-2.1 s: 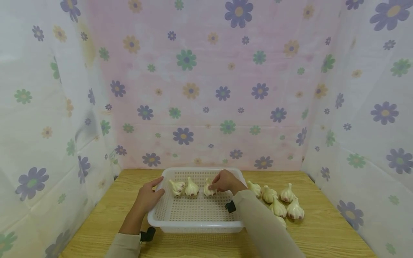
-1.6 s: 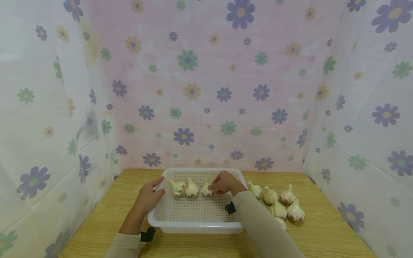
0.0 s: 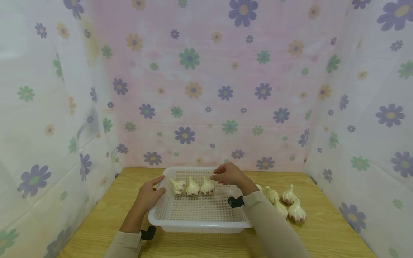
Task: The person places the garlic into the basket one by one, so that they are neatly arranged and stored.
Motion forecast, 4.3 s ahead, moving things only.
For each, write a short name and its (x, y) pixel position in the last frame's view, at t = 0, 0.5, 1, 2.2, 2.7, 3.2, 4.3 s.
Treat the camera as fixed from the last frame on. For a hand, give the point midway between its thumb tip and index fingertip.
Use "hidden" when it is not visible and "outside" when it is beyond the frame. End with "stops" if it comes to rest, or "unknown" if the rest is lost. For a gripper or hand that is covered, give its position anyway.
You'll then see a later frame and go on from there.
right hand: (216, 176) (223, 176) (237, 181) (275, 192) (299, 193) (308, 202) (304, 206)

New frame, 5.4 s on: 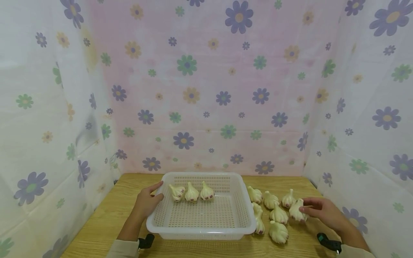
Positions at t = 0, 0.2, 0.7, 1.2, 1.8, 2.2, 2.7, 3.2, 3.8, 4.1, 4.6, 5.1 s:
white garlic bulb: (297, 211) (297, 209) (296, 203) (287, 199) (271, 192) (259, 183) (243, 178) (232, 179) (224, 186) (225, 189) (223, 191) (221, 193)
right hand: (306, 205) (305, 203) (302, 196) (294, 192) (278, 186) (265, 178) (248, 171) (236, 172) (228, 179) (227, 182) (226, 185) (225, 187)

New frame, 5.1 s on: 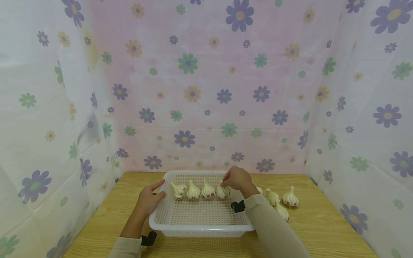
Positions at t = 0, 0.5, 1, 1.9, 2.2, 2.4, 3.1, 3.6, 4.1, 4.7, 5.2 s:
right hand: (226, 185) (226, 185) (225, 182) (234, 177) (241, 179) (247, 180) (264, 186) (264, 195) (260, 204) (258, 206) (260, 202)

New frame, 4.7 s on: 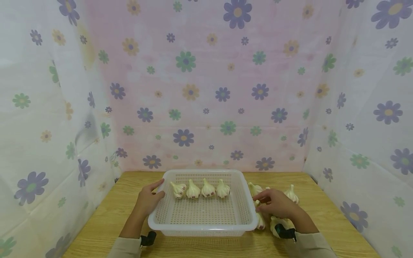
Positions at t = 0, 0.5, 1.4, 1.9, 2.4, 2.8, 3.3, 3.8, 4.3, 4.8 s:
white garlic bulb: (257, 206) (257, 205) (261, 194) (264, 188) (264, 183) (261, 179) (247, 175) (233, 176) (219, 181) (207, 184)
right hand: (258, 205) (260, 201) (267, 186) (269, 181) (268, 181) (266, 178) (252, 176) (237, 177) (223, 181) (211, 186)

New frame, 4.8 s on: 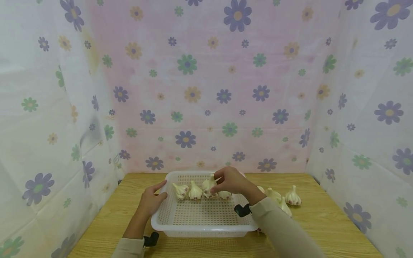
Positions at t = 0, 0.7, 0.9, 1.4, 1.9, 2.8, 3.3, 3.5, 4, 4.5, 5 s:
white garlic bulb: (209, 185) (194, 192) (190, 195) (182, 202) (181, 204) (178, 204) (179, 210) stops
right hand: (214, 187) (199, 195) (195, 196) (189, 203) (188, 203) (186, 202) (186, 198) (188, 196) (197, 194) (213, 192) (233, 192)

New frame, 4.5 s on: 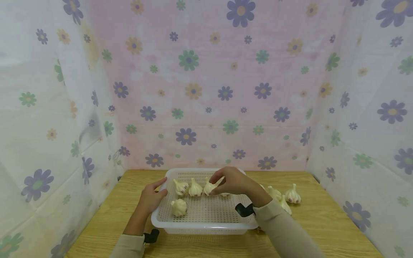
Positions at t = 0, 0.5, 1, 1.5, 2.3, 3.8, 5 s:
right hand: (214, 190) (233, 190) (253, 192) (271, 195) (289, 195) (289, 205) (287, 202)

